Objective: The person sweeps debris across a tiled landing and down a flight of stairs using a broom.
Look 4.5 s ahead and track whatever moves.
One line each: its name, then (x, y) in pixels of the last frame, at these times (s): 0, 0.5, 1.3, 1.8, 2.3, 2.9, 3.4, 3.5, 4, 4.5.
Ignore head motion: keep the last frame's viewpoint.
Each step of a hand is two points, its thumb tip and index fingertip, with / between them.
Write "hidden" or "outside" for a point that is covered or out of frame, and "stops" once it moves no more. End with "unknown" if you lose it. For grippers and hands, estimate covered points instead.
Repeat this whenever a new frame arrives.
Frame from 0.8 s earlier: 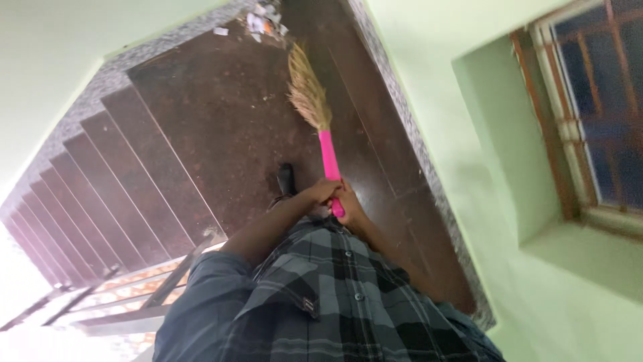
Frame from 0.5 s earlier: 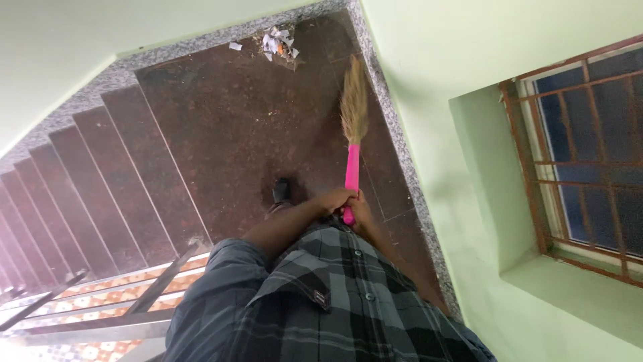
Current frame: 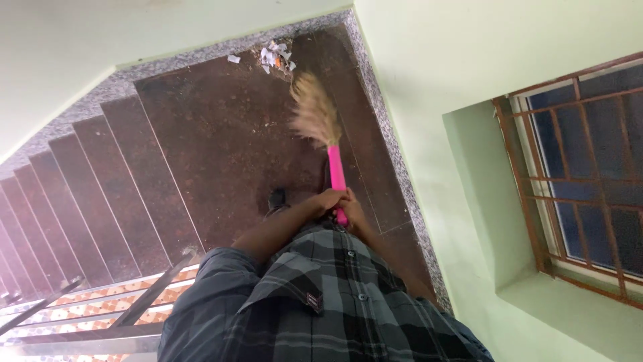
grass broom with pink handle: (333, 146) (360, 119) (357, 88) (369, 86) (374, 59) (287, 181) (267, 203) (260, 182) (259, 195) (257, 200)
left hand: (346, 195)/(350, 201) (379, 153)/(379, 164) (385, 119)/(386, 129) (391, 121)/(393, 131) (423, 102)/(428, 122) (336, 162)/(349, 161) (314, 186)/(318, 185) (307, 176)/(314, 177) (324, 194)/(329, 192) (307, 189)/(313, 188)
right hand: (338, 200)/(342, 186) (366, 153)/(361, 153) (380, 128)/(372, 120) (381, 122)/(379, 121) (442, 133)/(435, 101) (368, 162)/(332, 157) (329, 199)/(309, 191) (323, 190)/(306, 179) (337, 214)/(316, 194) (320, 212)/(304, 198)

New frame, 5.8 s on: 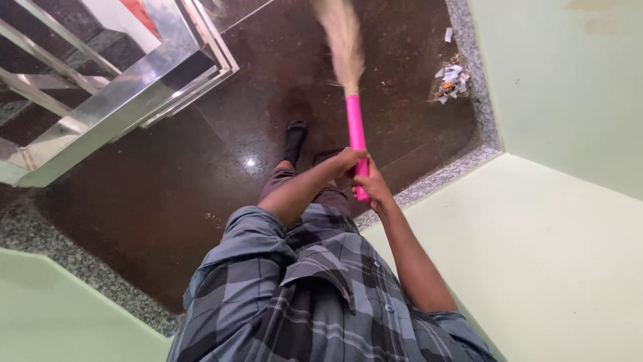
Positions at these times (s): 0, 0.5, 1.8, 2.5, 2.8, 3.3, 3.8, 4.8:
grass broom with pink handle: (352, 93) (296, 136) (323, 149) (297, 211) (339, 203) (336, 209) (358, 206) (316, 197)
left hand: (368, 154)/(368, 160) (338, 186)/(340, 191) (352, 196)/(354, 202) (330, 229)/(338, 233) (359, 230)/(360, 236) (353, 242)/(351, 245) (370, 244)/(367, 244) (334, 245)/(334, 248)
right hand: (355, 179)/(363, 154) (340, 214)/(337, 184) (345, 232)/(349, 205) (333, 267)/(328, 241) (352, 263)/(355, 239) (351, 282)/(355, 252) (359, 277)/(365, 253) (317, 277)/(325, 250)

